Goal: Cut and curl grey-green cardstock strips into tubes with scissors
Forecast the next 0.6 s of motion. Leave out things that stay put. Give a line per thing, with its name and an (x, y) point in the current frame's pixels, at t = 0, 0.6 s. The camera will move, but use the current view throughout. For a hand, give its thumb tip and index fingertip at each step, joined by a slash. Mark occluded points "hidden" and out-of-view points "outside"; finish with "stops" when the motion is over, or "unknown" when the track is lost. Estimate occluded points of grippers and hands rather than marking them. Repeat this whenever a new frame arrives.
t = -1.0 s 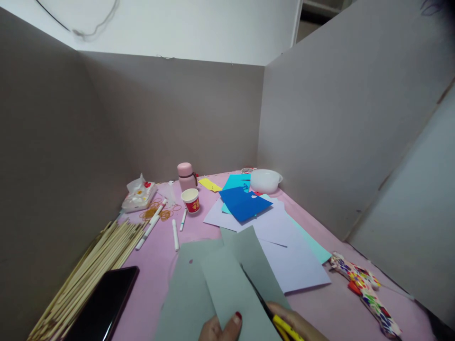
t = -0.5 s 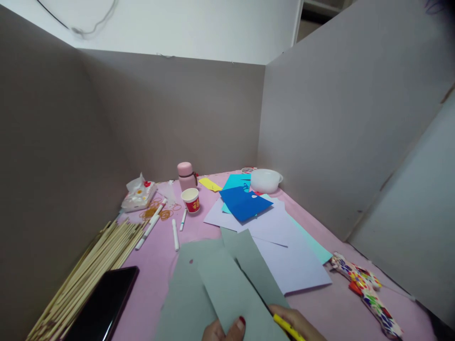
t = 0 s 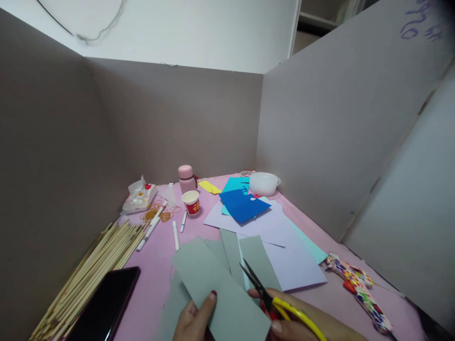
scissors with red and yellow handles: (270, 303) (296, 257)
right hand: (278, 331)/(252, 294) (291, 258)/(287, 249)

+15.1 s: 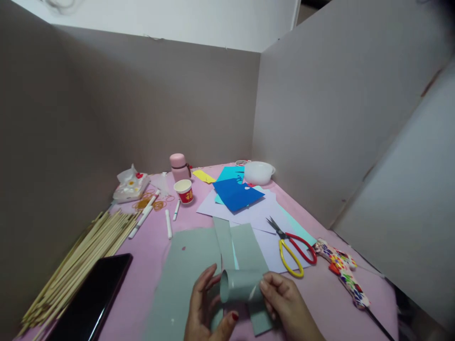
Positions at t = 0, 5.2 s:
grey-green cardstock strip with white marks: (244, 285) (240, 295)
right hand: (259, 281)/(262, 298) (255, 295)/(254, 314)

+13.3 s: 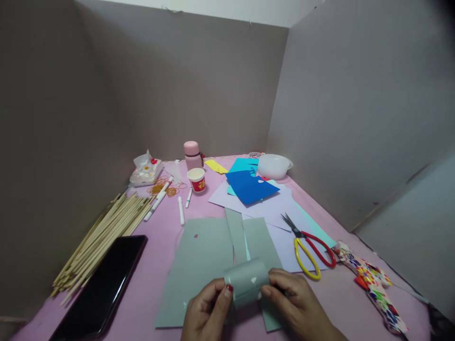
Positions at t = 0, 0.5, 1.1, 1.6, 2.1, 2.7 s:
grey-green cardstock strip with white marks: (246, 280) (251, 280) (253, 282) (250, 286) (250, 284) (252, 288)

